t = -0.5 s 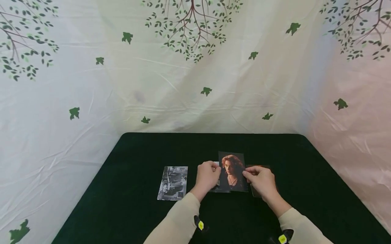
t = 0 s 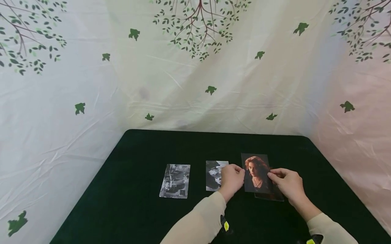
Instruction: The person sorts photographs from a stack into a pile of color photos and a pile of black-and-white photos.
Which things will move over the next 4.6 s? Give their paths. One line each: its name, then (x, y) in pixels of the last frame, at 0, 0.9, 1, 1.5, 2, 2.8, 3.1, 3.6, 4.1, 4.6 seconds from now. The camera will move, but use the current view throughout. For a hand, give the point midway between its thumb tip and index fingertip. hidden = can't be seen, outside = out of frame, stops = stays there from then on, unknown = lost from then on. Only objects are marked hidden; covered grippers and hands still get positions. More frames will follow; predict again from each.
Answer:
color portrait photo of a red-haired woman: (256, 173) (265, 174) (265, 175) (265, 179) (266, 181) stops
left hand: (243, 171) (253, 169) (253, 170) (253, 175) (254, 177) (255, 180) (254, 178) (254, 179) (254, 179) (247, 175)
right hand: (269, 172) (278, 173) (278, 174) (276, 178) (277, 180) (277, 181) (277, 181) (277, 182) (277, 182) (277, 177)

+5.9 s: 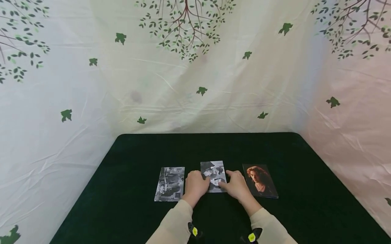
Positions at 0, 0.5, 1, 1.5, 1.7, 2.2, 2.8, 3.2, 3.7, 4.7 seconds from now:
black-and-white photo of two people: (213, 176) (214, 176) (213, 175) (213, 176) (213, 175) (213, 174) (212, 173) (210, 169) (197, 171) (172, 180)
left hand: (207, 179) (207, 177) (206, 176) (206, 173) (205, 173) (203, 171) (202, 167) (200, 163) (186, 167) (161, 176)
right hand: (224, 176) (223, 176) (224, 175) (224, 175) (224, 175) (224, 174) (224, 171) (222, 169) (211, 170) (185, 178)

